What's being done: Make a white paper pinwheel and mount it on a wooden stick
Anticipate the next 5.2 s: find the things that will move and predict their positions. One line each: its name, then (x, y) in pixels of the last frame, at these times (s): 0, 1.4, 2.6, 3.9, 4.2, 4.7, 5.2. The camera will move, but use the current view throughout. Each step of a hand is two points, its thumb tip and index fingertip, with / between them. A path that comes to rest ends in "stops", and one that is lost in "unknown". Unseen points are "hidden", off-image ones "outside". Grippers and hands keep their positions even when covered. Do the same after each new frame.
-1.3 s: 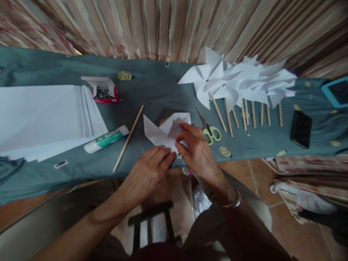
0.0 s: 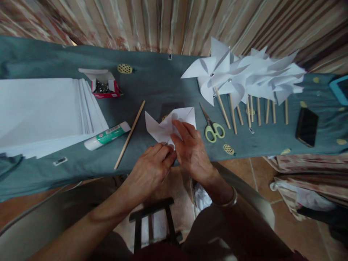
white paper pinwheel: (170, 130) (173, 133) (173, 149) (171, 141) (171, 141) (169, 139) (167, 138)
left hand: (173, 162)/(175, 158) (172, 163)/(178, 155) (174, 173)/(179, 162) (166, 167)/(173, 163) (166, 167)/(174, 163) stops
right hand: (175, 143)/(165, 143) (194, 126)/(183, 117) (199, 150)/(195, 146) (190, 162)/(186, 153) (193, 157)/(186, 158) (183, 148)/(181, 148) (178, 147)/(174, 147)

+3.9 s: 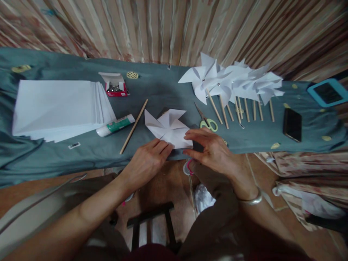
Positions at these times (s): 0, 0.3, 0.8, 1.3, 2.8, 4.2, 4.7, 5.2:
left hand: (165, 152)/(171, 150) (165, 152)/(172, 150) (164, 155)/(177, 145) (164, 155)/(174, 148) (165, 153)/(171, 145) (164, 153)/(172, 145) (164, 153)/(172, 145) (145, 145)/(151, 138)
right hand: (186, 148)/(183, 140) (188, 143)/(183, 144) (180, 136)/(178, 136) (176, 136)/(172, 136) (175, 139)/(171, 138) (172, 139)/(166, 133) stops

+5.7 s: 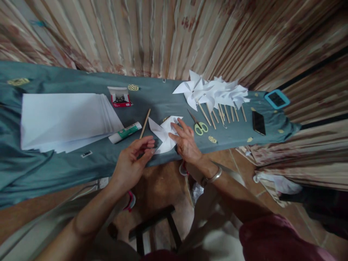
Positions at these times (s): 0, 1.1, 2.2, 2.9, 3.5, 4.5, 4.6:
left hand: (156, 149)/(154, 139) (157, 135)/(153, 128) (164, 130)/(168, 131) (173, 132)/(169, 130) (172, 133)/(169, 132) (164, 135)/(160, 135) (165, 137)/(161, 136)
right hand: (177, 141)/(167, 136) (174, 147)/(168, 134) (172, 146)/(165, 135) (171, 154)/(167, 133) (172, 154)/(168, 135) (177, 137)/(189, 111) (172, 137)/(189, 110)

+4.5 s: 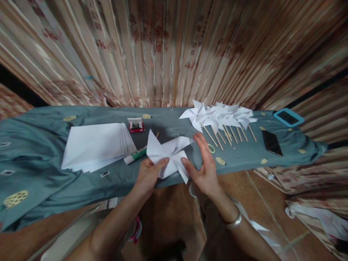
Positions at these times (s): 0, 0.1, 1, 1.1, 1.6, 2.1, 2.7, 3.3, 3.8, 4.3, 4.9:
white paper pinwheel: (170, 157) (171, 158) (149, 156) (133, 146) (73, 137) (69, 135) (69, 135) (79, 133) (80, 133) (126, 135) (151, 132)
small metal thumbtack: hidden hidden hidden hidden hidden hidden hidden hidden (136, 130) (174, 143) hidden
left hand: (171, 158)/(168, 157) (172, 159)/(169, 158) (150, 159)/(149, 158) (134, 150)/(132, 149) (78, 141)/(68, 135) (73, 139)/(63, 134) (74, 139)/(65, 133) (83, 136)/(75, 131) (84, 136)/(77, 133) (129, 136)/(123, 134) (155, 132)/(149, 130)
right hand: (183, 159)/(192, 137) (178, 159)/(193, 135) (157, 156)/(172, 127) (160, 146)/(174, 120) (136, 130)/(136, 132) (136, 129)/(135, 129) (135, 128)/(133, 131) (138, 125)/(136, 127) (138, 128)/(136, 129) (177, 146)/(173, 147) (175, 147)/(171, 147)

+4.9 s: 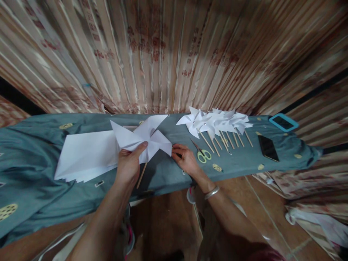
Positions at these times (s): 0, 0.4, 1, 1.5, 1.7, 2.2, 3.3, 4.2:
white paper pinwheel: (147, 141) (149, 140) (161, 144) (175, 147) (175, 147) (177, 147) (172, 150) (171, 153)
left hand: (150, 141)/(145, 139) (153, 141)/(148, 139) (164, 146)/(161, 145) (178, 150)/(177, 148) (179, 150)/(179, 147) (181, 150)/(180, 147) (177, 154)/(174, 151) (174, 154)/(170, 151)
right hand: (172, 154)/(168, 154) (172, 155)/(170, 155) (181, 155)/(180, 155) (181, 152)/(179, 152) (182, 151)/(180, 151) (183, 151)/(181, 151) (177, 154)/(192, 132) (174, 154)/(185, 135)

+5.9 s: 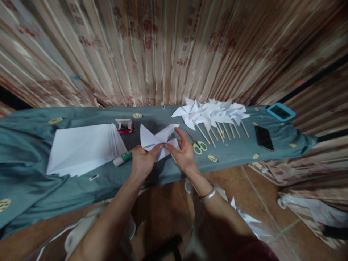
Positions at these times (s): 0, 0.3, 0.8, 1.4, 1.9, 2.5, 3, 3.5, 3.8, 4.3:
white paper pinwheel: (162, 143) (161, 143) (161, 142) (161, 146) (156, 151) (154, 156) (145, 150) (157, 158) (166, 157) (183, 148)
small metal thumbtack: (164, 145) (163, 145) (164, 144) (163, 148) (159, 153) (157, 159) (146, 151) (159, 160) (167, 157) (184, 148)
left hand: (163, 145)/(161, 145) (163, 145)/(161, 145) (163, 146)/(161, 143) (163, 149)/(160, 147) (158, 154)/(156, 151) (154, 158)/(154, 160) (146, 152)/(145, 151) (159, 160)/(157, 157) (165, 161)/(164, 157) (142, 161)/(146, 155)
right hand: (165, 144)/(174, 129) (164, 144)/(173, 129) (165, 144)/(174, 128) (164, 147)/(173, 130) (160, 152)/(169, 133) (159, 161)/(168, 137) (159, 153)/(160, 143) (158, 161)/(163, 160) (168, 158)/(172, 157) (185, 149)/(186, 147)

